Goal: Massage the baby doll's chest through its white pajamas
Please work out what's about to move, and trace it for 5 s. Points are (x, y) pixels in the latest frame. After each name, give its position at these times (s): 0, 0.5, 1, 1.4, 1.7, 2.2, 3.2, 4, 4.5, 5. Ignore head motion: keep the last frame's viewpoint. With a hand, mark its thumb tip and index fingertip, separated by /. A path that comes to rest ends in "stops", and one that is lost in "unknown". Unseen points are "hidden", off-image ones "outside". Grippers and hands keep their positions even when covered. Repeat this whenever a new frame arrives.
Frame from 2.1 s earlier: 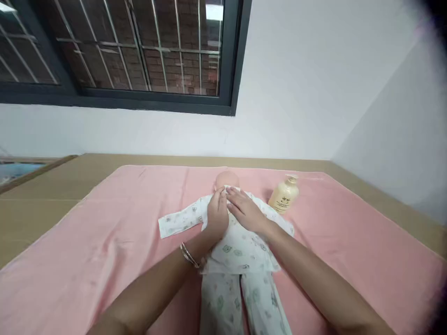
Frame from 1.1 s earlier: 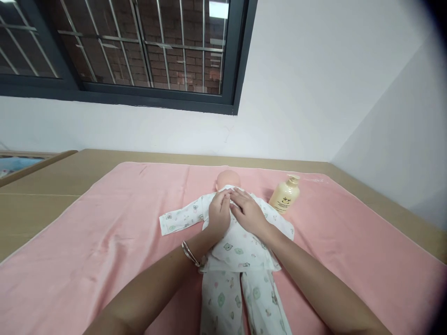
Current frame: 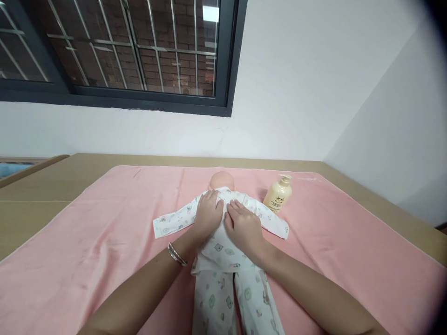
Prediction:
left hand: (219, 200)/(221, 193) (224, 207)/(224, 205) (221, 202)/(221, 193) (222, 204)/(224, 195) (221, 199)/(221, 191) (226, 212)/(223, 202) (222, 202)/(220, 193) (226, 208)/(228, 200) (223, 199)/(223, 193) (223, 201)/(223, 192)
right hand: (229, 214)/(224, 206) (231, 201)/(231, 190) (230, 203)/(230, 191) (230, 203)/(231, 190) (230, 210)/(228, 196) (231, 198)/(232, 188) (231, 203)/(229, 192) (232, 202)/(231, 194) (228, 211)/(227, 199) (229, 204)/(230, 191)

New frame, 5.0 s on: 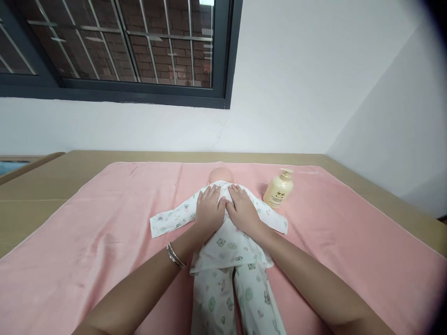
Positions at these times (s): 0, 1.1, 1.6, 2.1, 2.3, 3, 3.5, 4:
left hand: (221, 198)/(221, 188) (220, 203)/(221, 191) (221, 202)/(221, 191) (215, 202)/(205, 184) (216, 202)/(204, 185) (220, 200)/(215, 186) (280, 194)/(289, 195) (260, 158)/(267, 167)
right hand: (228, 200)/(228, 187) (228, 204)/(231, 192) (228, 203)/(230, 192) (221, 213)/(214, 201) (224, 209)/(219, 194) (226, 214)/(218, 202) (296, 182)/(293, 165) (283, 180)/(280, 169)

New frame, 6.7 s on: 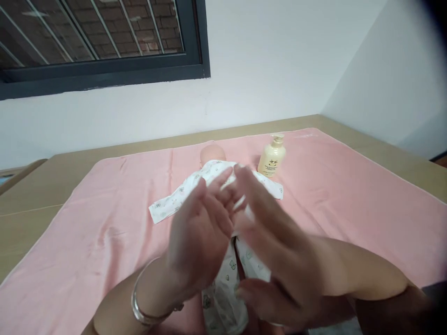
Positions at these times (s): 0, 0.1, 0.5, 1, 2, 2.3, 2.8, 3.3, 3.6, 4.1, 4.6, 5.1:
right hand: (228, 287)/(208, 224) (223, 301)/(193, 253) (210, 225)/(193, 193) (217, 176)/(214, 165) (214, 180)/(208, 169) (219, 174)/(221, 162) (219, 188)/(213, 181) (221, 181)/(219, 169) (218, 189)/(215, 177) (217, 182)/(214, 168) (220, 175)/(214, 165) (217, 175)/(216, 170)

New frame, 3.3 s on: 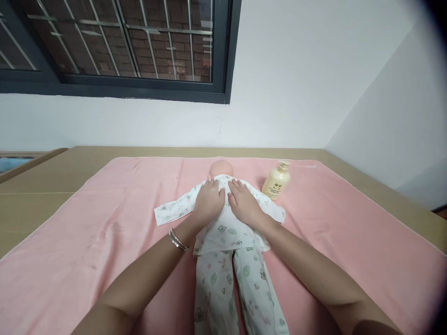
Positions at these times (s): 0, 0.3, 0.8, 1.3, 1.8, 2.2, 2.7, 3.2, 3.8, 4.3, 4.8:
left hand: (222, 188)/(218, 181) (218, 185)/(216, 179) (219, 186)/(219, 180) (225, 193)/(223, 188) (221, 188)/(219, 182) (227, 199)/(225, 190) (219, 187)/(218, 180) (221, 189)/(222, 182) stops
right hand: (229, 194)/(228, 183) (226, 201)/(223, 190) (225, 194)/(224, 181) (229, 188)/(224, 179) (226, 188)/(225, 184) (228, 185)/(228, 180) (224, 196)/(224, 186) (227, 187)/(227, 182) (227, 188)/(227, 182) (227, 188)/(227, 183) (228, 193)/(226, 183)

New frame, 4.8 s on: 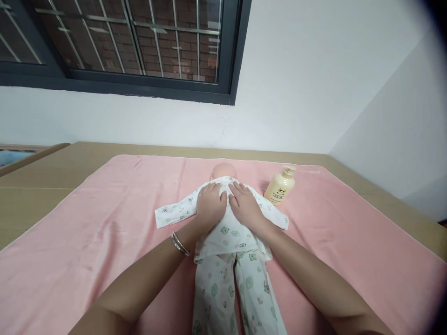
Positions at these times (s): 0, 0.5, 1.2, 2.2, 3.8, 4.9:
left hand: (222, 191)/(222, 187) (229, 196)/(226, 188) (223, 192)/(225, 183) (218, 192)/(220, 184) (253, 159)/(267, 165) (260, 178)/(273, 185)
right hand: (231, 196)/(228, 186) (232, 189)/(232, 181) (233, 197)/(230, 190) (227, 206)/(223, 190) (286, 213)/(268, 187) (288, 171)/(280, 170)

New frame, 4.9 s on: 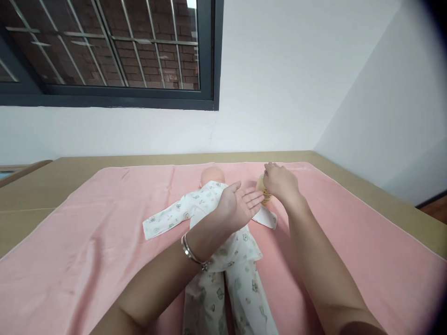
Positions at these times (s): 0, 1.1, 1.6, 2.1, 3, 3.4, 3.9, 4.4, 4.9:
left hand: (243, 182)/(256, 187) (217, 232)/(233, 211) (185, 200)/(226, 193) unknown
right hand: (271, 172)/(265, 172) outside/(170, 295) (202, 323)/(196, 255) (246, 276)/(236, 213) (215, 206)/(211, 192) (217, 203)/(214, 193) (217, 200)/(217, 190) (219, 200)/(221, 188) (220, 193)/(222, 185)

